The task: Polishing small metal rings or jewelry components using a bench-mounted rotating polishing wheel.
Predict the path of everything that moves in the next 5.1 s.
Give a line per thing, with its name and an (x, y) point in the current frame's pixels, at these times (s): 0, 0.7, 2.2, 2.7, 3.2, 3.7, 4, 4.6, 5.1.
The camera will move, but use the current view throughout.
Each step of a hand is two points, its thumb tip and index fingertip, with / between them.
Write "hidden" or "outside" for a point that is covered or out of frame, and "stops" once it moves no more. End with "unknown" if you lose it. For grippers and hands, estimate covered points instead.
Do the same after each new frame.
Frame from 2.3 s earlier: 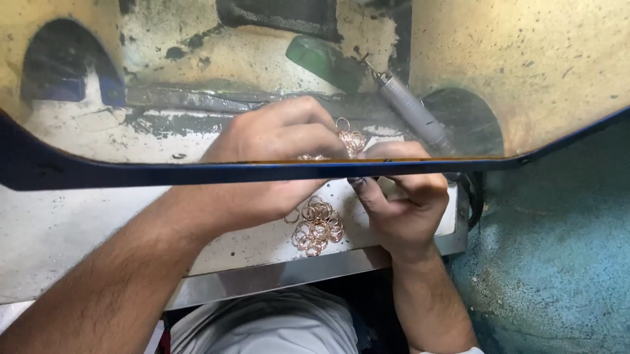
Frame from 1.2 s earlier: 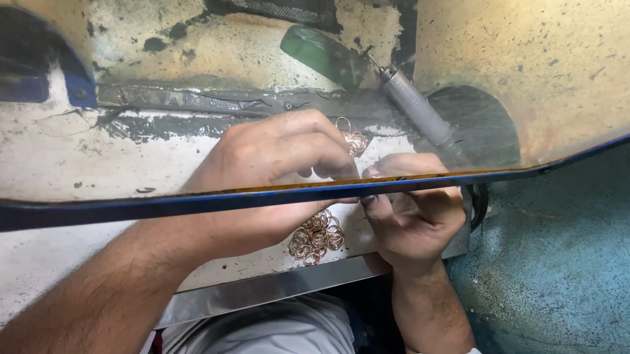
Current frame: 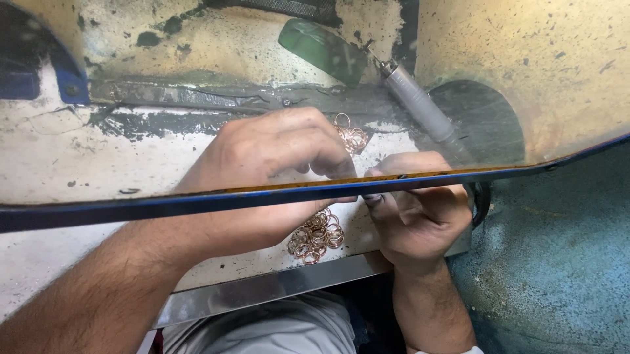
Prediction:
small rose-gold ring: hidden hidden hidden outside outside (377, 10) (368, 8) (378, 10) (378, 5)
left hand: (328, 180)/(342, 182) (362, 187)/(350, 188) (356, 178)/(341, 181) (346, 6)/outside outside (366, 27)/(368, 10) (360, 18)/(361, 1) (361, 16)/outside (361, 22)/outside
right hand: (371, 184)/(380, 187) (371, 182)/(370, 181) (364, 178)/(365, 179) (360, 4)/outside (362, 5)/(345, 12) (370, 23)/(374, 11) (369, 19)/(373, 14) (377, 20)/(389, 5) (374, 18)/(389, 3)

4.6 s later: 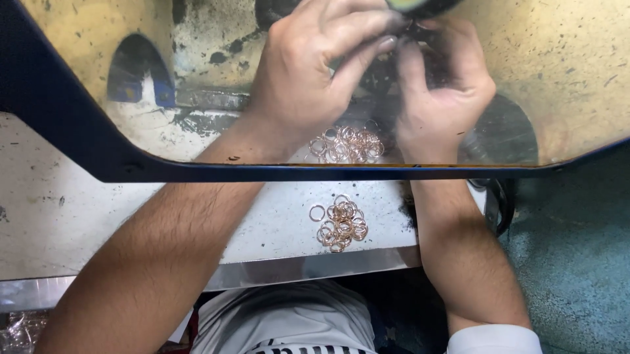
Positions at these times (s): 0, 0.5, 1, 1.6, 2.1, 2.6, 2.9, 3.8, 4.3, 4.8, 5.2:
small rose-gold ring: (406, 28) (406, 23) (409, 20) (406, 32) (408, 28) (409, 23) (410, 21) (413, 28) (406, 87) (401, 129) (398, 155)
small rose-gold ring: (317, 212) (317, 212) (317, 212) (317, 212) (317, 212) (317, 212) (317, 212) (317, 212) (317, 212) (333, 162) (348, 115)
right hand: (405, 35)/(415, 23) (402, 34)/(415, 22) (405, 34)/(416, 22) (405, 39)/(419, 29) (408, 36)/(420, 30) (411, 36)/(422, 26) (410, 32)/(418, 21) (411, 43)/(418, 30) (395, 134)/(392, 132) (316, 213)/(323, 206) (352, 56)/(356, 31)

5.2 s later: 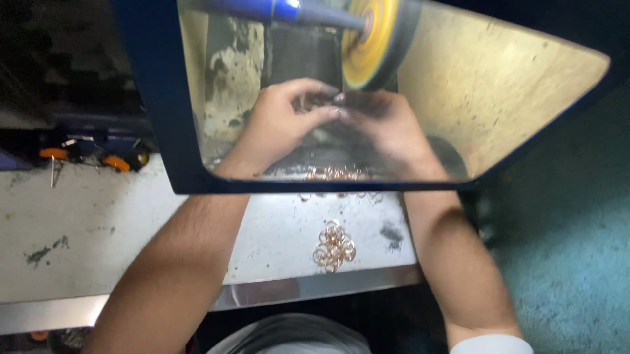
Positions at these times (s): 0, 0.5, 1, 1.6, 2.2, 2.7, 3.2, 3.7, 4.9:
small rose-gold ring: (329, 159) (340, 114) (342, 113) (344, 103) (346, 95) (346, 94) (353, 109) (344, 101) (341, 90)
left hand: (342, 112)/(337, 92) (337, 117)/(340, 107) (342, 122)/(345, 111) (345, 112)/(346, 105) (343, 92)/(343, 89) (343, 90)/(346, 90) (351, 113)/(350, 101) (348, 115)/(345, 101) (344, 90)/(345, 90)
right hand: (328, 120)/(330, 105) (336, 127)/(340, 105) (341, 121)/(345, 110) (341, 113)/(339, 106) (350, 103)/(343, 102) (351, 102)/(348, 103) (351, 119)/(352, 112) (339, 112)/(347, 109) (351, 101)/(343, 101)

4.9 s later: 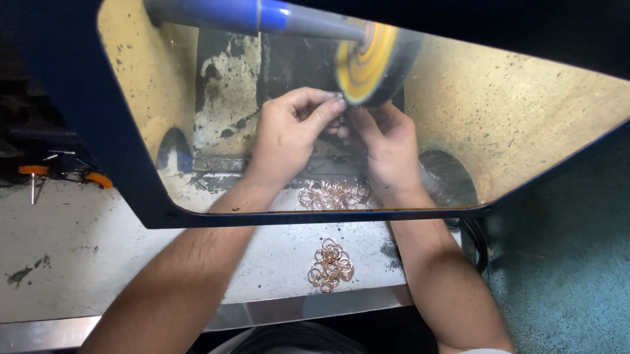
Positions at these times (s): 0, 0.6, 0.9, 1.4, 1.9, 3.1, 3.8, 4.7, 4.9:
small rose-gold ring: (343, 100) (361, 129) (358, 128) (357, 126) (345, 103) (366, 138) (350, 107) (352, 111) (348, 107)
left hand: (345, 103)/(346, 102) (357, 138)/(355, 130) (356, 138)/(355, 133) (352, 133)/(354, 134) (344, 112)/(352, 114) (361, 141)/(356, 131) (345, 110)/(349, 107) (348, 113)/(346, 118) (346, 110)/(343, 116)
right hand: (353, 112)/(345, 112) (361, 138)/(358, 133) (360, 134)/(356, 130) (362, 134)/(362, 126) (354, 116)/(353, 115) (373, 136)/(378, 132) (353, 113)/(347, 114) (354, 115)/(339, 112) (351, 113)/(335, 110)

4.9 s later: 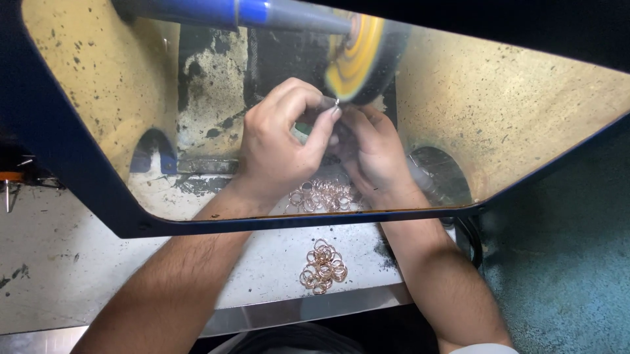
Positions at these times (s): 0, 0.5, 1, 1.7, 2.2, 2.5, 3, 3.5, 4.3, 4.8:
small rose-gold ring: (337, 102) (341, 106) (361, 137) (346, 112) (344, 109) (333, 103) (341, 109) (341, 115) (341, 106) (340, 109)
left hand: (333, 106)/(330, 112) (338, 109)/(333, 115) (350, 142)/(349, 146) (346, 120)/(340, 118) (343, 107)/(341, 111) (334, 106)/(332, 107) (340, 116)/(330, 114) (342, 125)/(336, 119) (338, 108)/(335, 109) (336, 109)/(331, 110)
right hand: (340, 108)/(324, 106) (342, 105)/(328, 102) (360, 138)/(356, 132) (346, 117)/(341, 121) (345, 105)/(341, 96) (339, 102)/(332, 103) (341, 113)/(333, 103) (349, 109)/(343, 106) (342, 115)/(333, 105) (345, 110)/(341, 99)

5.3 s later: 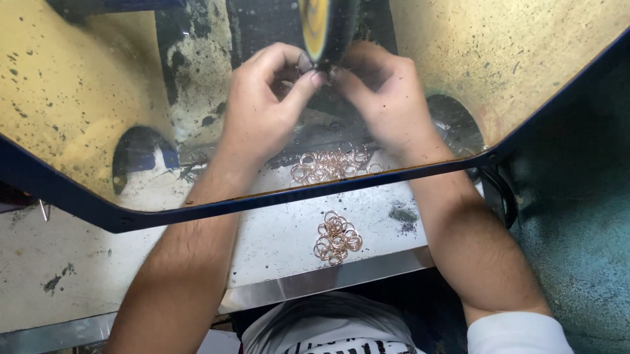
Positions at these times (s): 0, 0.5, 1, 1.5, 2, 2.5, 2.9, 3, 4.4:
small rose-gold ring: (325, 74) (324, 74) (314, 91) (326, 76) (320, 72) (323, 74) (325, 70) (317, 63) (326, 73)
left hand: (317, 75)/(313, 76) (318, 74)/(315, 78) (321, 99)/(325, 104) (326, 85)/(321, 76) (321, 78)/(315, 71) (325, 81)/(316, 75) (322, 69)/(321, 68) (319, 68)/(313, 67) (324, 82)/(318, 77)
right hand: (328, 71)/(327, 62) (331, 68)/(328, 59) (318, 95)/(315, 79) (332, 75)/(329, 70) (320, 76)/(318, 68) (324, 71)/(321, 64) (319, 66)/(315, 61) (319, 66)/(312, 69) (324, 70)/(323, 67)

